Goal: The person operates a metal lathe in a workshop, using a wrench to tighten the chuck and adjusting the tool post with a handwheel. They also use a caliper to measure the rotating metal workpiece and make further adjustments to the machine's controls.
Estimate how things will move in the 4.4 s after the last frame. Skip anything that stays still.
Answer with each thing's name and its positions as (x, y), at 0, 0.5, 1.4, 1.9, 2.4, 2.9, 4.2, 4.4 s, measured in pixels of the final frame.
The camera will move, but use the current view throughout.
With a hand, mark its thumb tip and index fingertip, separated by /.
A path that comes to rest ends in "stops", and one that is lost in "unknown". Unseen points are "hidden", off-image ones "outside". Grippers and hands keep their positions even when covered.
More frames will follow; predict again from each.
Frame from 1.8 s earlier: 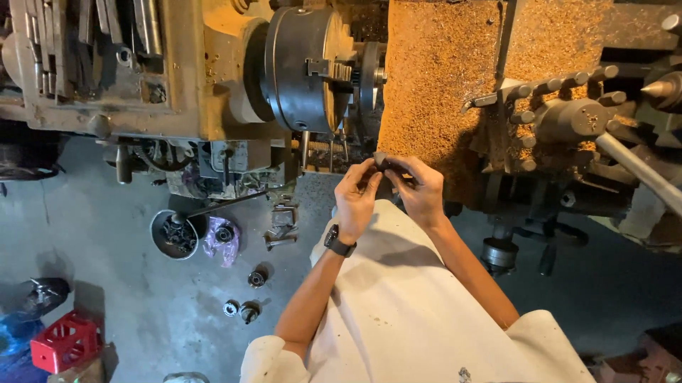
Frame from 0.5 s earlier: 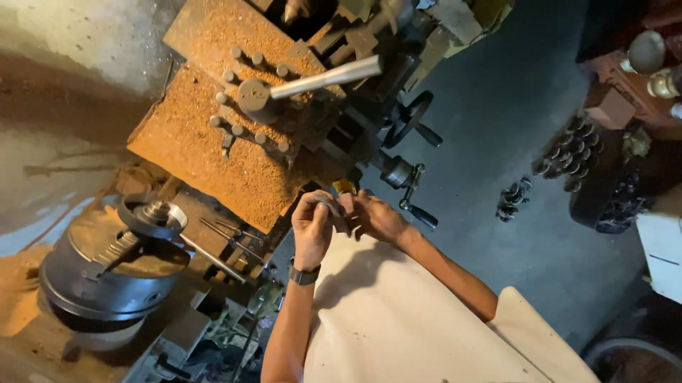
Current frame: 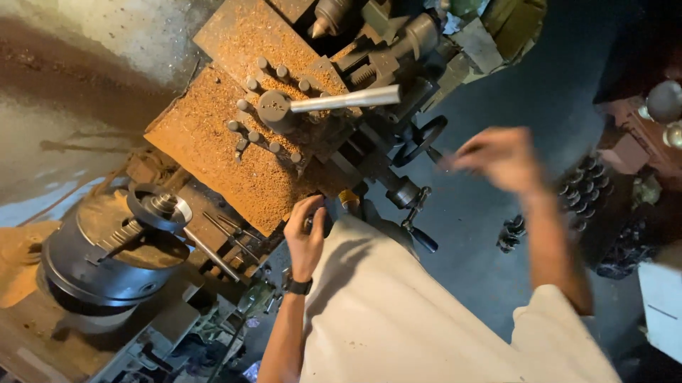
brown sandpaper strip: (311, 220) (299, 228) (277, 289) (255, 263) (205, 209) (190, 217) (203, 238) (218, 292)
small torn sandpaper piece: (452, 162) (403, 126) hidden hidden hidden hidden hidden hidden
black switch lever: (150, 360) (150, 360) (150, 360) (153, 361) (163, 351) (158, 350) (147, 361) (147, 361)
left hand: (321, 210)/(322, 198) (308, 234)/(309, 227) (282, 296)/(277, 294) (165, 368)/(157, 377) (156, 349)/(175, 356) (151, 349)/(170, 352) (228, 293)/(213, 289) (226, 297)/(220, 298)
right hand: (464, 169)/(466, 153) (417, 125)/(422, 127) (272, 299)/(264, 286) (233, 259)/(235, 253) (197, 213)/(191, 209) (180, 220)/(171, 218) (191, 247)/(187, 243) (205, 297)/(209, 288)

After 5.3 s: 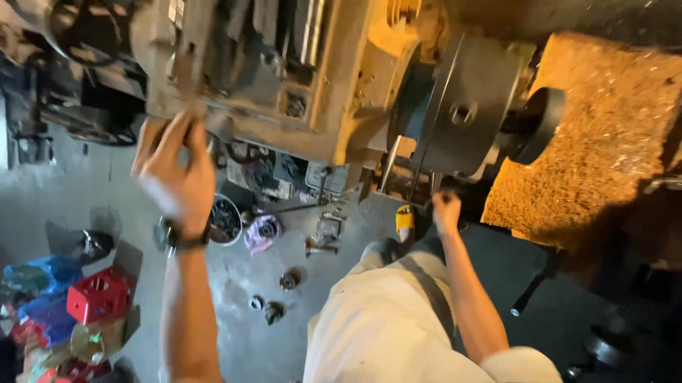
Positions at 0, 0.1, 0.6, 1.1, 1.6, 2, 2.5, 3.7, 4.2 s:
brown sandpaper strip: (185, 80) (200, 26) (220, 51) stops
steel wrench: (437, 186) (431, 195) (536, 238) (547, 174) (538, 165) (579, 154) hidden hidden hidden
lathe chuck: (471, 106) (471, 106) (471, 106) (463, 104) (465, 103) (466, 101) (458, 104) (465, 100) (464, 100)
left hand: (197, 118)/(197, 114) (197, 66)/(200, 56) (378, 83)/(359, 54) (492, 98)/(492, 65) (475, 76)/(489, 61) (474, 75)/(487, 61) (473, 80)/(485, 66) (480, 80)/(494, 67) (480, 81)/(495, 66)
right hand: (435, 193)/(440, 192) (430, 221)/(433, 220) (526, 264)/(523, 250) (538, 203)/(530, 196) (532, 190)/(524, 182) (557, 155)/(551, 150) (443, 187)/(448, 175) (575, 136)/(583, 118) (590, 132)/(590, 120)

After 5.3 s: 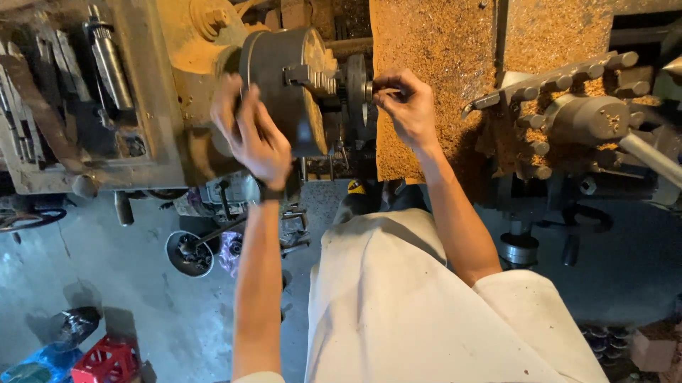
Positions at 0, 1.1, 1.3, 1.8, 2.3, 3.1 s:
round metal disc workpiece: (357, 95) (362, 92) (385, 89) (383, 193) (233, 259) (254, 288)
small metal nut: (371, 89) (375, 87) (400, 96) (373, 165) (348, 231) (56, 164)
left hand: (261, 106)/(260, 89) (377, 127)/(349, 103) (399, 127)/(372, 97) (373, 244)/(347, 162) (232, 284)/(222, 243) (234, 306)/(252, 280)
right hand: (374, 96)/(376, 84) (366, 97)/(371, 81) (391, 97)/(394, 92) (388, 188)/(386, 182) (347, 236)/(342, 223) (49, 176)/(48, 155)

